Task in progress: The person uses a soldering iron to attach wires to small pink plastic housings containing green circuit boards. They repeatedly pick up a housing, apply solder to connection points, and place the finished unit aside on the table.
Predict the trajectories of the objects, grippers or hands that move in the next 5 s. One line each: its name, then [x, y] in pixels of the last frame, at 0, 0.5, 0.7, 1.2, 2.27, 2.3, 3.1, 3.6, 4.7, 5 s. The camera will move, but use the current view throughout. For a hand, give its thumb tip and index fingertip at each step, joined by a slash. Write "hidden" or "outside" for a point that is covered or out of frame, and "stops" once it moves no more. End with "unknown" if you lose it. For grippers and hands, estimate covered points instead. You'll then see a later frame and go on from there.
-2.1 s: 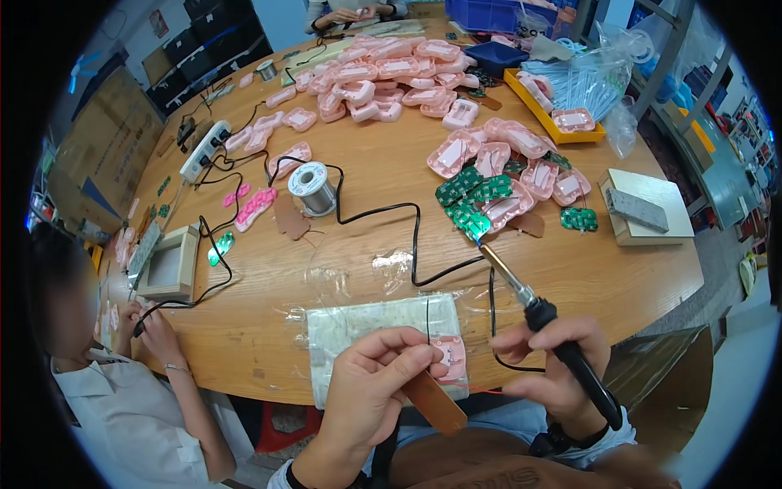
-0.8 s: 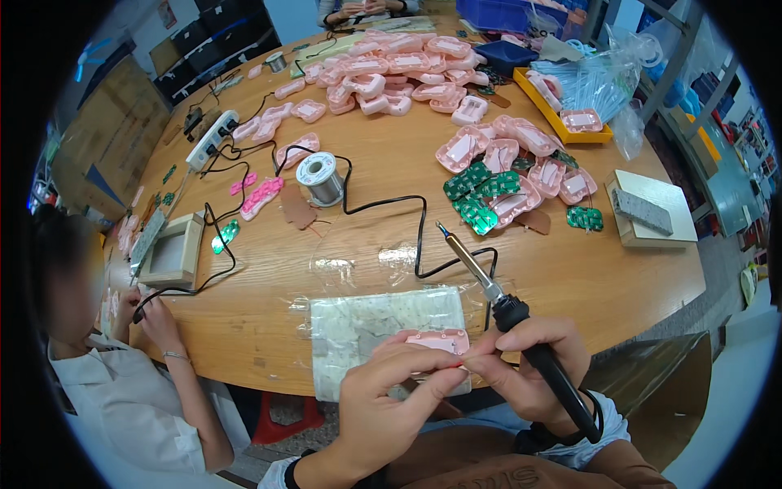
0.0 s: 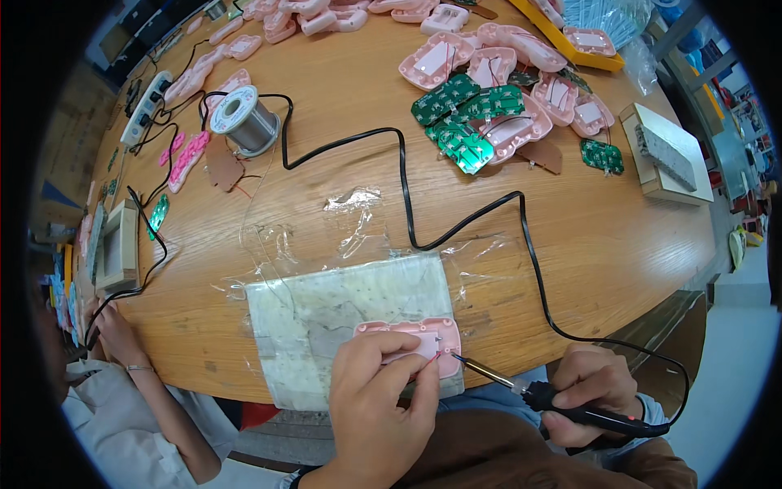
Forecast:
black soldering iron: [550, 399] [553, 398] [547, 395] [558, 387] [524, 319] [515, 321] [661, 164] [629, 170] [583, 274] [565, 315]
pink plastic housing: [412, 344] [412, 344] [412, 344] [412, 344] [428, 340] [429, 341] [548, 52] stops
pink plastic housing: hidden hidden hidden hidden hidden hidden hidden outside [438, 334] [366, 359]
pink plastic housing: hidden hidden hidden hidden hidden hidden hidden [313, 26] [301, 74] [301, 74]
left hand: [432, 370]/[426, 369] [430, 369]/[426, 366] [429, 369]/[425, 365] [431, 372]/[421, 360] [424, 354]/[418, 358] [423, 354]/[418, 358] [292, 26]/[283, 23] [305, 11]/[302, 20] [371, 355]/[392, 313] [339, 392]/[327, 370]
right hand: [537, 416]/[560, 399] [539, 421]/[563, 404] [535, 417]/[552, 401] [543, 407]/[567, 391] [486, 395]/[485, 351] [474, 391]/[472, 350] [567, 190]/[637, 166] [563, 200]/[600, 177] [538, 313]/[557, 298] [519, 360]/[533, 337]

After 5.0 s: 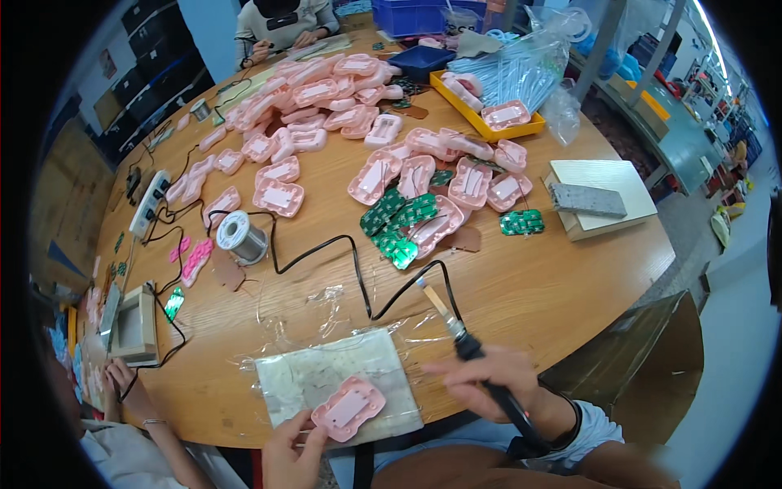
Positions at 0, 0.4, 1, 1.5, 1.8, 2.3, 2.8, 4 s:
black soldering iron: [474, 357] [514, 341] [464, 295] [436, 371] [459, 398] [450, 390] [485, 363] [461, 411]
strand of solder wire: [255, 316] [255, 316] [253, 310] [233, 330] [239, 332] stops
left hand: [330, 433]/[321, 419] [331, 363]/[323, 350] [354, 388]/[347, 378] [334, 411]/[326, 402] [366, 409]/[358, 403] [370, 406]/[357, 401] [368, 406]/[355, 400] [376, 410]/[370, 409]
right hand: [446, 393]/[448, 374] [497, 364]/[525, 336] [439, 347]/[445, 307] [424, 412]/[436, 357] [459, 421]/[469, 392] [461, 423]/[460, 381] [495, 379]/[499, 346] [462, 428]/[464, 412]

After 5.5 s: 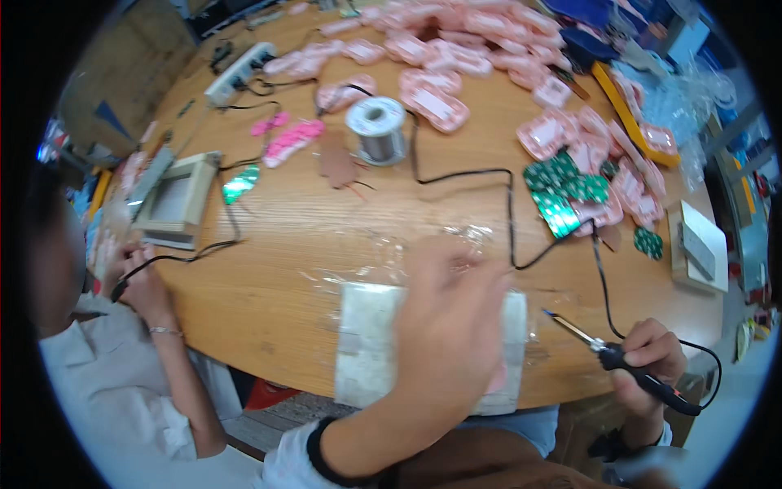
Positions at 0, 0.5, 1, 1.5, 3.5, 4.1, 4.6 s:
black soldering iron: [617, 359] [611, 345] [640, 324] [618, 324] [570, 412] [580, 406] [567, 402]
green and brown circuit board with wires: [338, 167] [349, 178] [360, 272] [463, 416] [453, 400] [454, 399] [458, 392]
left hand: [497, 295]/[493, 289] [336, 158]/[313, 166] [371, 285]/[375, 267] [441, 408]/[442, 416] [476, 384]/[470, 381] stops
right hand: [608, 381]/[630, 359] [605, 362]/[627, 343] [646, 370]/[634, 316] [552, 394]/[606, 349] [560, 432]/[580, 414] [569, 424]/[593, 407] [558, 422]/[578, 405]

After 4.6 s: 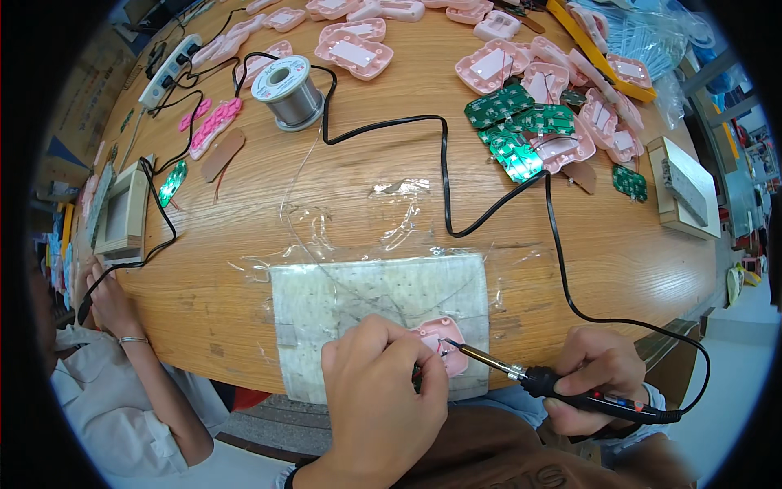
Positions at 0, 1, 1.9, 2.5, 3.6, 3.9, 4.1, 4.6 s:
black soldering iron: [547, 384] [540, 379] [556, 371] [565, 369] [538, 384] [557, 378] [545, 380] [538, 379]
left hand: [432, 365]/[425, 367] [428, 358]/[421, 361] [430, 356]/[419, 358] stops
right hand: [539, 408]/[562, 389] [537, 402]/[557, 386] [549, 395]/[572, 377] [556, 392]/[582, 373] [538, 407]/[557, 393] [549, 400]/[574, 383] [541, 401]/[562, 387] [538, 401]/[560, 387]

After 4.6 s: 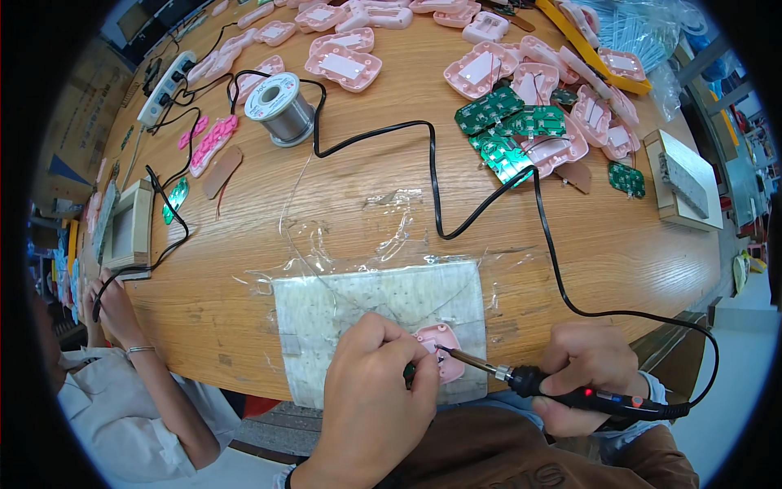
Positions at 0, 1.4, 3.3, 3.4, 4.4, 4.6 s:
black soldering iron: [533, 383] [594, 353] [640, 302] [634, 306] [651, 324] [618, 372]
pink plastic housing: [342, 67] [342, 67] [439, 385] [441, 387] [421, 370] [421, 370]
green and brown circuit board with wires: [409, 373] [406, 372] [501, 58] stops
strand of solder wire: [280, 225] [280, 225] [280, 225] [280, 225] [285, 242] [291, 233]
left hand: [427, 359]/[420, 360] [425, 360]/[416, 359] [456, 419]/[472, 380] [461, 419]/[466, 378] [362, 335]/[346, 321] [423, 389]/[420, 383]
right hand: [534, 403]/[554, 390] [583, 396]/[615, 344] [634, 352]/[630, 296] [629, 362]/[627, 300] [671, 335]/[664, 309] [614, 397]/[639, 359]

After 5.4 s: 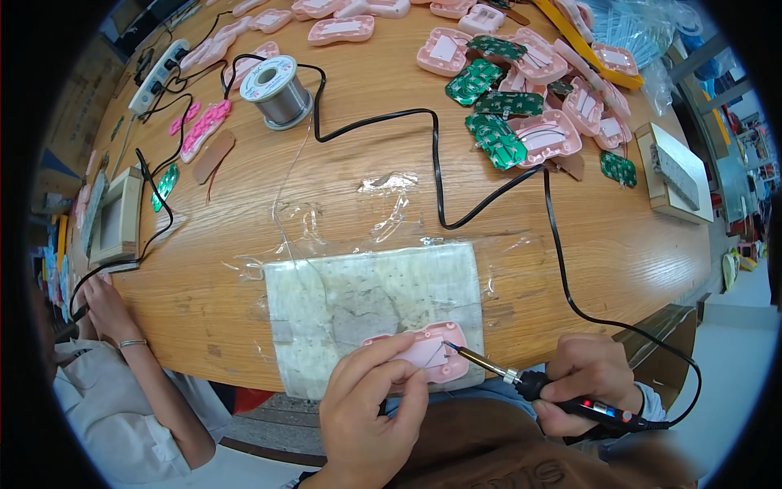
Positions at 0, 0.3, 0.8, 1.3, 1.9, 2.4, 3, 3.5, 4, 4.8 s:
black soldering iron: [538, 388] [537, 391] [539, 384] [553, 394] [541, 398] [539, 399] [594, 359] [604, 304] [607, 273] [540, 333]
green and brown circuit board with wires: [214, 156] [214, 156] [214, 156] [214, 156] [214, 156] [214, 156] [214, 156] [214, 156] [294, 427] [440, 446]
strand of solder wire: [274, 210] [273, 211] [273, 211] [277, 212] [278, 213] [279, 214] [289, 211] [297, 209] hidden hidden
left hand: [417, 376]/[415, 371] [418, 376]/[414, 370] [419, 370]/[415, 364] [425, 382]/[422, 376] [426, 382]/[424, 375] [429, 377]/[426, 373] [413, 350]/[405, 338] [211, 184]/[199, 193] [351, 379]/[346, 388] [494, 392]/[509, 379]
right hand: [528, 408]/[545, 396] [531, 411]/[545, 403] [532, 403]/[549, 391] [542, 412]/[565, 398] [531, 415]/[551, 404] [531, 416]/[549, 408] [584, 384]/[611, 359] [607, 315]/[625, 300] [511, 390]/[555, 341] [484, 403]/[529, 359]

